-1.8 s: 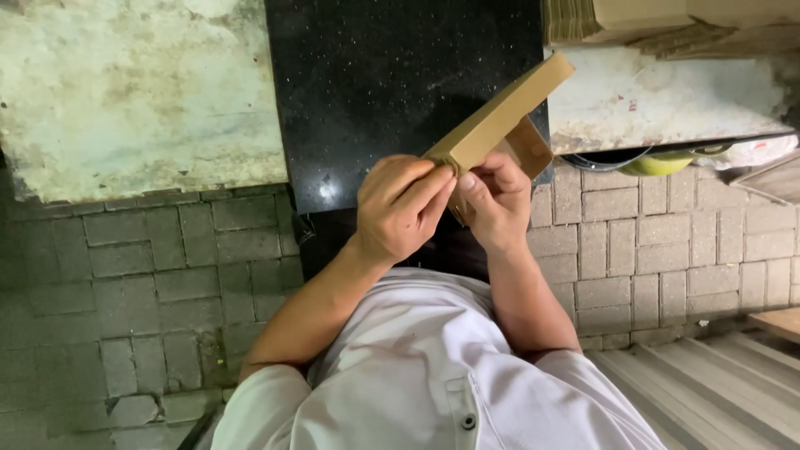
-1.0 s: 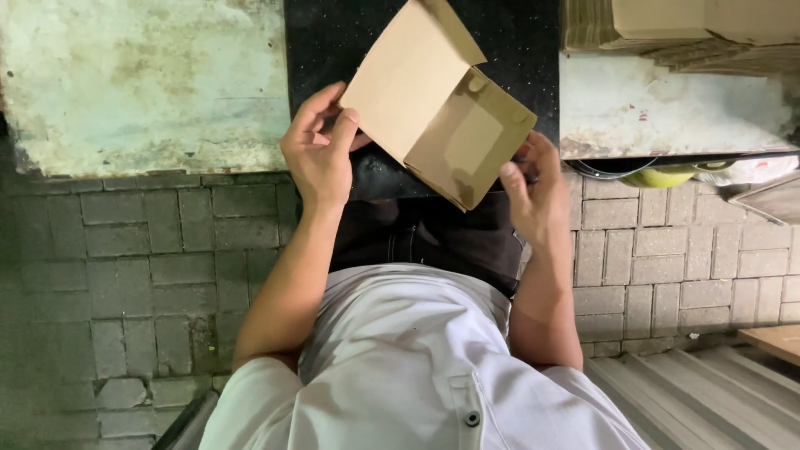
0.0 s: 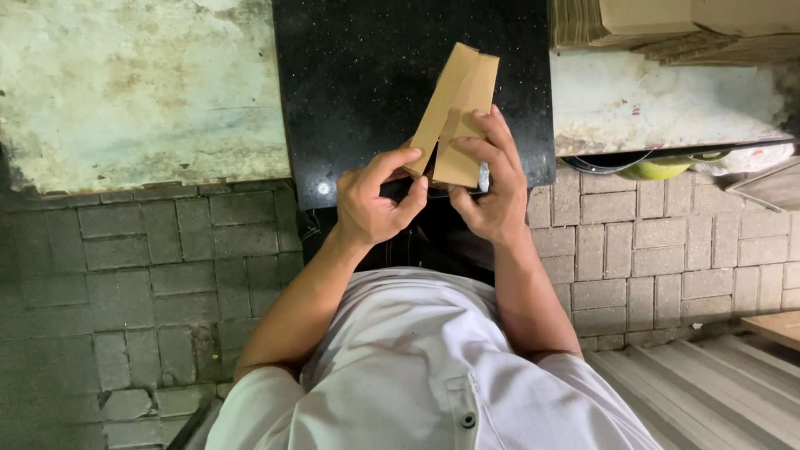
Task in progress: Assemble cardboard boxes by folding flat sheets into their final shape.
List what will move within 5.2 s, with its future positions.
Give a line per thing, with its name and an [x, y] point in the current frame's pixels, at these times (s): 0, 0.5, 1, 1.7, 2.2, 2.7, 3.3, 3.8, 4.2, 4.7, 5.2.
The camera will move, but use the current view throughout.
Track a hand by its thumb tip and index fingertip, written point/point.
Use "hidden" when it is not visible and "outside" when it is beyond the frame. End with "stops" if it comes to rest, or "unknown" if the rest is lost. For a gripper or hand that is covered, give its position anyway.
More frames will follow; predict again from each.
brown cardboard box: [458, 115] [452, 104] [369, 43] outside outside outside outside hidden hidden hidden hidden
brown cardboard box: [694, 16] [694, 16] [694, 16] [694, 16] [694, 16] outside outside [438, 60] [424, 41] [413, 26] [408, 44]
left hand: [423, 175]/[417, 152] [440, 175]/[431, 161] [360, 115]/[366, 54] outside [518, 223]/[548, 217] [530, 373]/[497, 347] [498, 206]/[476, 113] [361, 101]/[342, 58] [489, 196]/[473, 176] [424, 161]/[419, 165] [430, 156]/[428, 148]
right hand: [451, 178]/[456, 142] [458, 178]/[483, 115] [448, 201]/[482, 135] [499, 208]/[485, 206] [629, 35]/outside [656, 20]/[641, 24] [473, 101]/[475, 94] [522, 94]/[556, 55] [495, 134]/[500, 136] [465, 149]/[475, 148] [444, 164]/[461, 162]

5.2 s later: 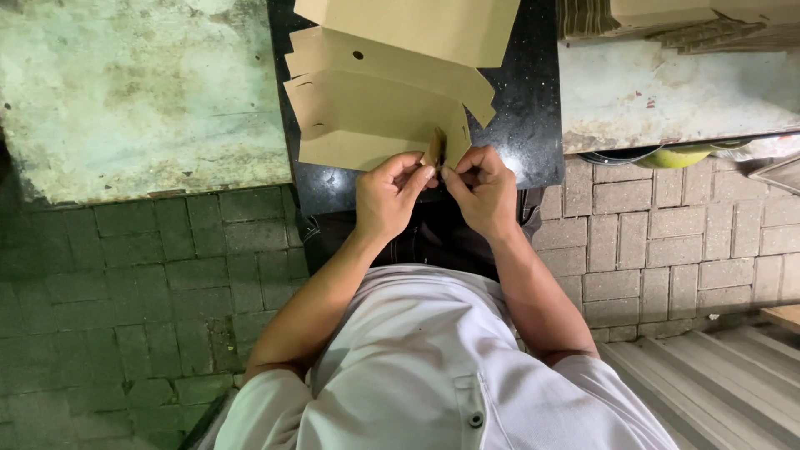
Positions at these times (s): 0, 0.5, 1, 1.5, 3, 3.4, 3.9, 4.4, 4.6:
brown cardboard box: [398, 72] [388, 78] [385, 78] [433, 81] [453, 60] [475, 65] [474, 81] [438, 110] [419, 109]
left hand: [431, 167]/[429, 158] [438, 169]/[437, 153] [434, 157]/[439, 150] [399, 180]/[379, 180] [424, 162]/[411, 140] [431, 160]/[415, 144] [382, 160]/[382, 152] [473, 148]/[452, 117] [480, 132]/[469, 117]
right hand: [446, 171]/[463, 169] [449, 169]/[465, 172] [442, 168]/[450, 156] [504, 126]/[519, 130] [441, 164]/[444, 153] [437, 169]/[420, 151] [544, 198]/[568, 118] [470, 169]/[504, 124] [449, 185]/[462, 154]

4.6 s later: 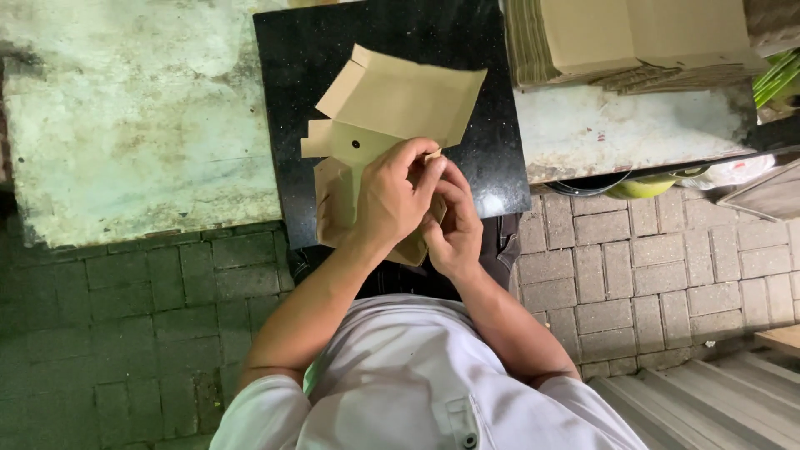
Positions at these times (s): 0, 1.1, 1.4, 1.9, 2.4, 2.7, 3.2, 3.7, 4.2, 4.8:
brown cardboard box: [390, 140] [373, 150] [363, 149] [362, 134] [380, 137] [445, 125] [452, 128] [455, 153] [449, 168] [449, 155]
left hand: [447, 160]/[437, 148] [428, 183]/[431, 186] [429, 184]/[428, 182] [407, 184]/[408, 181] [440, 201]/[439, 188] [384, 174]/[324, 122] [438, 180]/[431, 159] [427, 207]/[419, 196] [440, 198]/[431, 197] [436, 192]/[437, 190]
right hand: [426, 210]/[435, 182] [432, 178]/[435, 188] [428, 177]/[432, 185] [423, 189]/[431, 169] [435, 191]/[424, 181] [488, 163]/[487, 160] [480, 211]/[465, 178] [462, 182]/[463, 167] [458, 201]/[440, 193] [464, 195]/[432, 183]

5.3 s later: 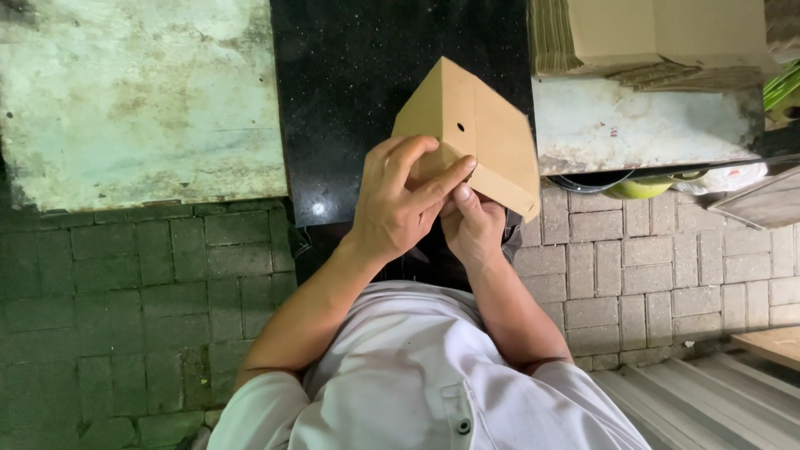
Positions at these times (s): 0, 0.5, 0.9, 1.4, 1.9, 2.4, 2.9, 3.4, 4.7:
brown cardboard box: [465, 138] [470, 152] [447, 177] [459, 155] [399, 149] [383, 135] [381, 141] [382, 137] [461, 156]
left hand: [452, 177]/[469, 162] [424, 169]/[440, 151] [407, 161]/[413, 131] [414, 137]/[406, 124] [467, 191]/[450, 176] [441, 186]/[437, 185] [436, 185]/[441, 194] [439, 192]/[440, 188] [400, 162]/[406, 150]
right hand: [469, 180]/[461, 168] [449, 199]/[452, 185] [497, 176]/[506, 112] [509, 160]/[498, 156] [455, 185]/[466, 179] [451, 196]/[457, 190] [446, 193]/[455, 190] [443, 197]/[456, 192] [476, 186]/[478, 172]

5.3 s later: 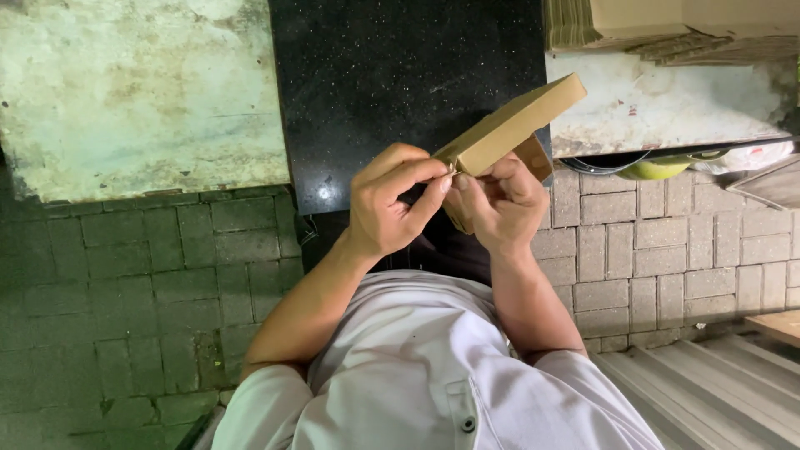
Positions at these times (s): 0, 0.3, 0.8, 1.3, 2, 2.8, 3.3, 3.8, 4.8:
brown cardboard box: [502, 138] [509, 141] [508, 138] [441, 128] [453, 118] [351, 75] outside outside outside
brown cardboard box: [685, 18] [685, 18] [685, 18] [685, 18] [685, 18] [685, 18] [685, 18] [685, 18] outside
left hand: [449, 172]/[449, 171] [451, 169]/[451, 172] [453, 168]/[461, 163] [366, 134]/[352, 96] [422, 181]/[424, 176] [346, 119]/[347, 72] unknown
right hand: [463, 180]/[477, 175] [470, 175]/[475, 175] [471, 171]/[467, 166] [519, 167]/[532, 149] [451, 179]/[463, 145] [446, 211]/[457, 168] [527, 196]/[524, 194] [600, 120]/[623, 95] [690, 7]/[673, 38]

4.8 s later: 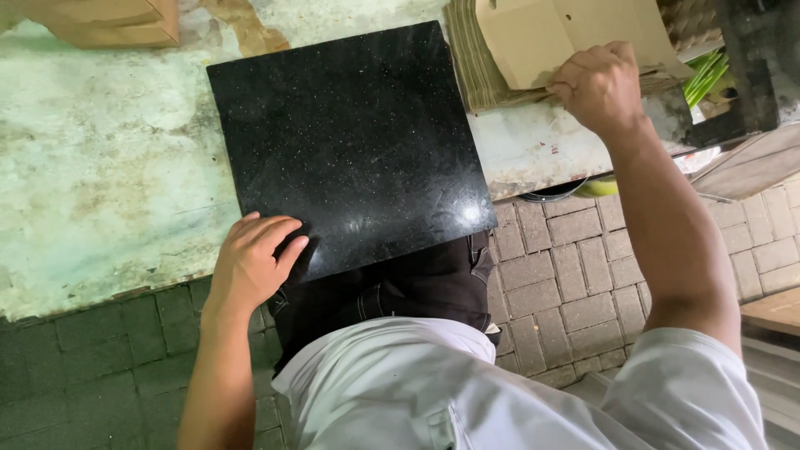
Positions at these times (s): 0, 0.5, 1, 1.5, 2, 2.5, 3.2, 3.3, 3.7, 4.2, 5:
brown cardboard box: [569, 31] [561, 37] [376, 173] [322, 159] [313, 169] [315, 173] [304, 174] [302, 175] [285, 183] [340, 183] [354, 152]
left hand: [304, 241]/[299, 224] [371, 252]/[370, 233] [359, 230]/[324, 195] [293, 175]/[255, 145] [395, 259]/[385, 260] [345, 237]/[346, 241] [365, 241]/[360, 226] [365, 240]/[361, 225] [370, 235]/[367, 222] [330, 231]/[291, 224] [332, 219]/[335, 231]
right hand: [568, 67]/[562, 90] [563, 40]/[551, 64] [319, 204]/[315, 179] [418, 193]/[420, 178] [400, 223]/[403, 227] [384, 239]/[390, 241] [381, 235]/[386, 235] [381, 235]/[383, 235] [371, 240]/[376, 239] [429, 216]/[442, 226] [378, 236]/[376, 234]

